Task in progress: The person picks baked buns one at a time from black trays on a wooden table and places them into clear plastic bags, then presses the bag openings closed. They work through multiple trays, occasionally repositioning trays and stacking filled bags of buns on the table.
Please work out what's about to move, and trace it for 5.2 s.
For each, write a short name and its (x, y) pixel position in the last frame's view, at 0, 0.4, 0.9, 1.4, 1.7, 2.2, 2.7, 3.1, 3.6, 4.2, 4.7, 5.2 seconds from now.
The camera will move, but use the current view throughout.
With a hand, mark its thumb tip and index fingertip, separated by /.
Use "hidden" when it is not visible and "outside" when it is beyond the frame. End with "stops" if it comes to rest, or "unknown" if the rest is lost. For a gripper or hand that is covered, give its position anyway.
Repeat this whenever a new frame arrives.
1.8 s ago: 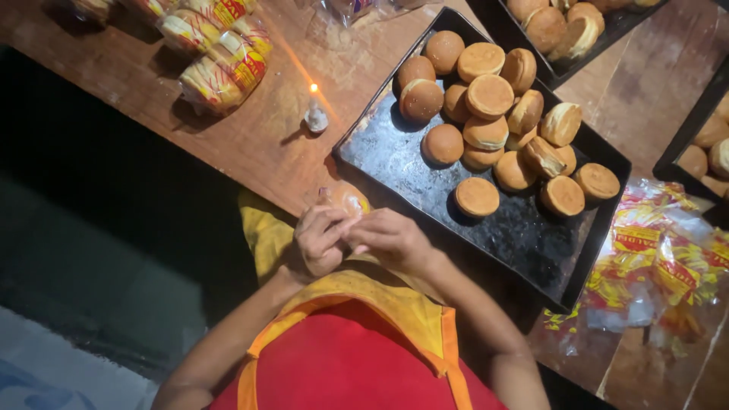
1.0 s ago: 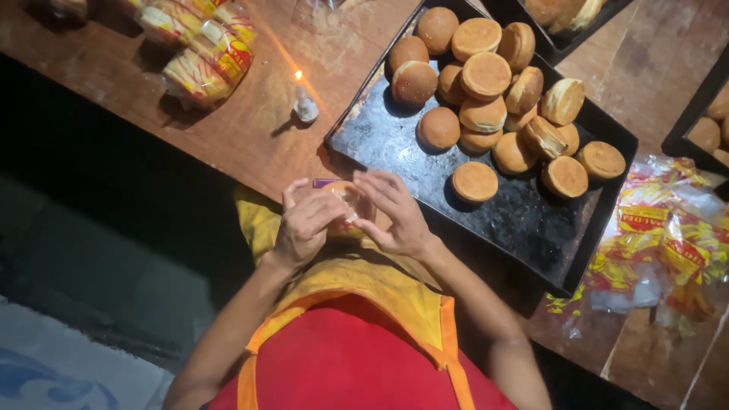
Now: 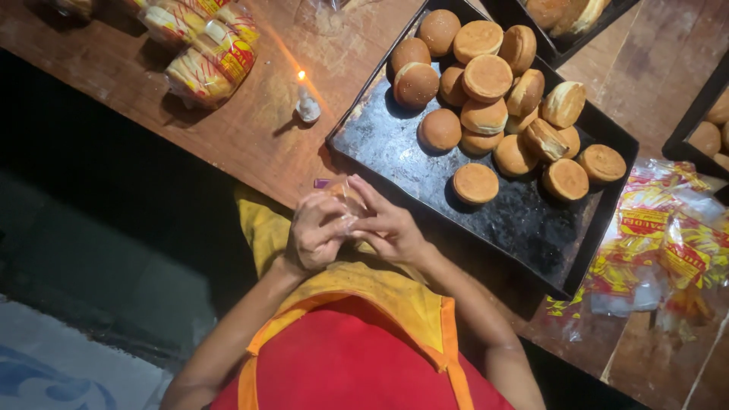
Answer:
filled yellow-and-red bag of buns: (345, 207) (346, 209) (345, 220) (339, 219) (336, 197) (332, 174) (331, 172) (332, 174) (319, 198) (325, 197) (284, 212) (111, 48)
left hand: (343, 227)/(351, 222) (338, 213)/(345, 210) (345, 206)/(352, 201) (335, 179)/(330, 166) (323, 150)/(319, 146) (313, 109)/(308, 121) (312, 108)/(306, 127) (315, 110)/(311, 125) (312, 164)/(295, 164) (293, 170)/(309, 167) (288, 210)/(250, 167) (160, 56)/(71, 12)
right hand: (358, 232)/(347, 218) (353, 206)/(352, 199) (350, 215)/(341, 200) (344, 188)/(337, 180) (334, 140)/(333, 151) (327, 105)/(330, 123) (323, 104)/(333, 125) (327, 108)/(334, 127) (327, 172)/(340, 155) (344, 227)/(352, 172) (327, 214)/(315, 201) (409, 217)/(401, 210)

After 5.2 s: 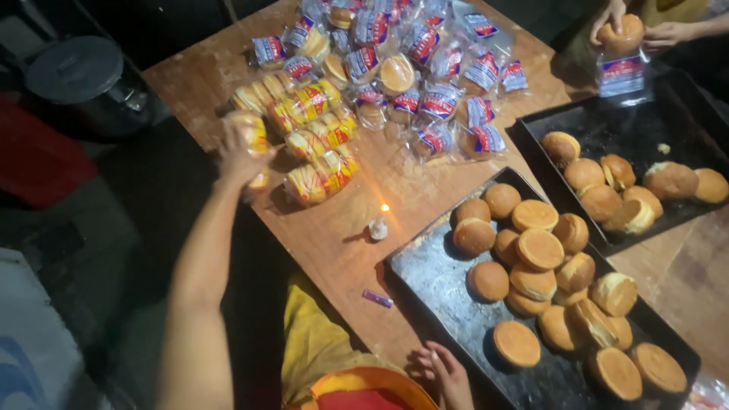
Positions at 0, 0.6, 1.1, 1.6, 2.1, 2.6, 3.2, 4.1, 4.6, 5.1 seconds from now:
filled yellow-and-red bag of buns: (248, 148) (274, 139) hidden hidden hidden hidden hidden (362, 177) stops
clear printed plastic bag: hidden hidden hidden outside outside outside outside (444, 312) (403, 264) (479, 258)
round golden bun: (516, 344) (516, 344) (516, 344) (516, 344) (516, 344) (516, 344) (516, 344) (516, 344) (528, 308) (445, 319)
left hand: (277, 160)/(236, 123) (304, 161)/(292, 143) (410, 329)/(417, 324) (413, 310)/(418, 304) (420, 333)/(427, 326) (471, 354)/(481, 348) (470, 347)/(480, 341) (417, 319)/(400, 323) (378, 282)/(399, 277) (443, 270)/(470, 285)
right hand: (432, 351)/(426, 341) (439, 351)/(440, 344) outside outside outside outside outside (468, 345)/(465, 346) (516, 317)/(538, 298) (479, 350)/(485, 344)

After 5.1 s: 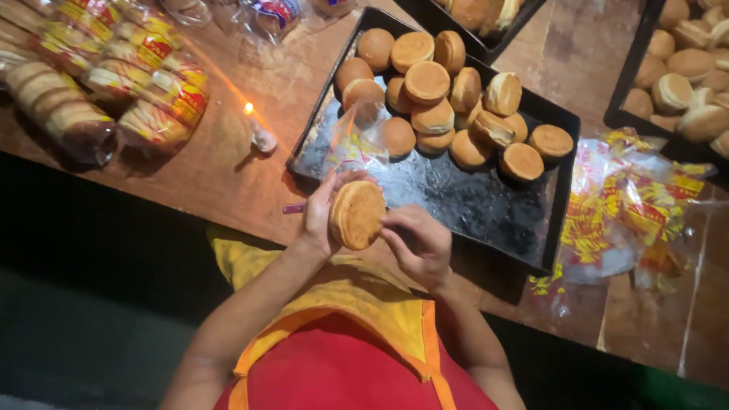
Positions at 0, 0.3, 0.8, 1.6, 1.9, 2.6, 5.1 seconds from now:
clear printed plastic bag: (358, 142) (370, 148) (361, 157) (339, 149) (329, 142) (368, 143) (327, 230)
round golden bun: (358, 214) (353, 222) (353, 222) (349, 210) (345, 189) (371, 203) (322, 231)
round brown bun: (396, 137) (396, 137) (396, 137) (396, 137) (396, 137) (396, 137) (426, 156)
left hand: (330, 172)/(360, 173) (335, 179)/(359, 182) (332, 177)/(363, 185) (324, 176)/(352, 177) (311, 166)/(342, 155) (337, 174)/(355, 164) (299, 222)/(298, 218)
right hand: (383, 232)/(385, 224) (367, 221)/(366, 210) (410, 216)/(398, 204) (411, 232)/(403, 222) (397, 275)/(392, 274) (354, 234)/(379, 181) (442, 135)/(407, 130)

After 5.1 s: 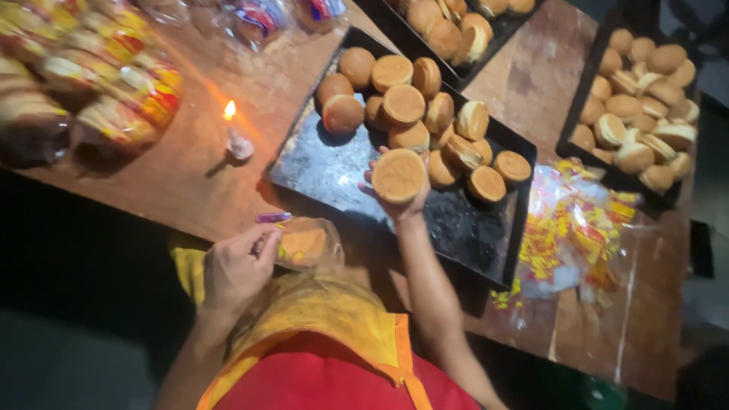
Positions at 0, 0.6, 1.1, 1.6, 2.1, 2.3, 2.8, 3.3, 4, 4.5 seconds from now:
clear printed plastic bag: (305, 244) (305, 242) (304, 237) (309, 236) (305, 237) (313, 243) (301, 243) (298, 238) (311, 228) (304, 245)
round brown bun: (399, 177) (332, 251) (321, 242) (313, 234) (309, 231) (315, 237) hidden hidden hidden hidden
round pale-sided bun: (409, 137) (409, 137) (409, 137) (412, 132) (425, 179) (414, 223) (306, 238) (298, 232) (313, 227) hidden
round golden bun: (413, 158) (413, 158) (413, 158) (413, 158) (413, 158) (413, 158) (413, 158) (413, 158) (419, 188) (325, 236)
left hand: (278, 234)/(276, 230) (291, 235)/(289, 230) (298, 241)/(301, 232) (281, 222)/(281, 217) (275, 221)/(273, 218) (286, 221)/(284, 217) (279, 226)/(280, 220) (271, 229)/(273, 225) (277, 217)/(276, 214) (287, 225)/(286, 221)
right hand: (416, 158)/(382, 150) (348, 255)/(342, 217) (282, 252)/(279, 247) (389, 133)/(427, 118) (463, 192)/(416, 163) (436, 228)/(402, 181) (303, 267)/(291, 235) (311, 242)/(303, 220) (433, 186)/(398, 167) (320, 258)/(318, 212)

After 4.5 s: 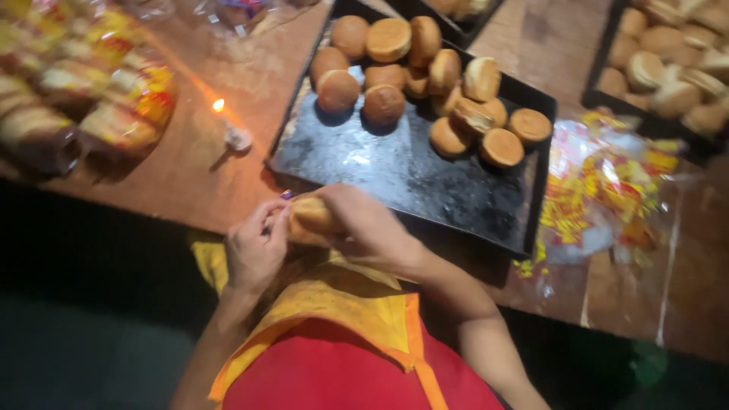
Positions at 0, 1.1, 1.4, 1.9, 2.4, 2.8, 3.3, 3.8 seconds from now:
clear printed plastic bag: (308, 228) (316, 205) (322, 217) (326, 222) (339, 240) (300, 235) (310, 230) (334, 213)
round golden bun: (316, 216) (319, 201) hidden hidden hidden (304, 242) (316, 233) hidden
split golden bun: (472, 116) (467, 139) (349, 202) (334, 223) (328, 211) (279, 182) (318, 167) (370, 195)
left hand: (288, 210)/(287, 206) (287, 214)/(286, 206) (317, 236)/(329, 229) (321, 254)/(317, 242) (313, 247)/(312, 242) (266, 203)/(275, 192) (304, 195)/(304, 189) (322, 182)/(322, 174)
right hand: (321, 239)/(315, 194) (452, 158)/(486, 140) (346, 225)/(368, 181) (354, 225)/(352, 215) (435, 235)/(442, 225) (462, 239)/(463, 228) (402, 214)/(419, 164) (370, 220)/(389, 172)

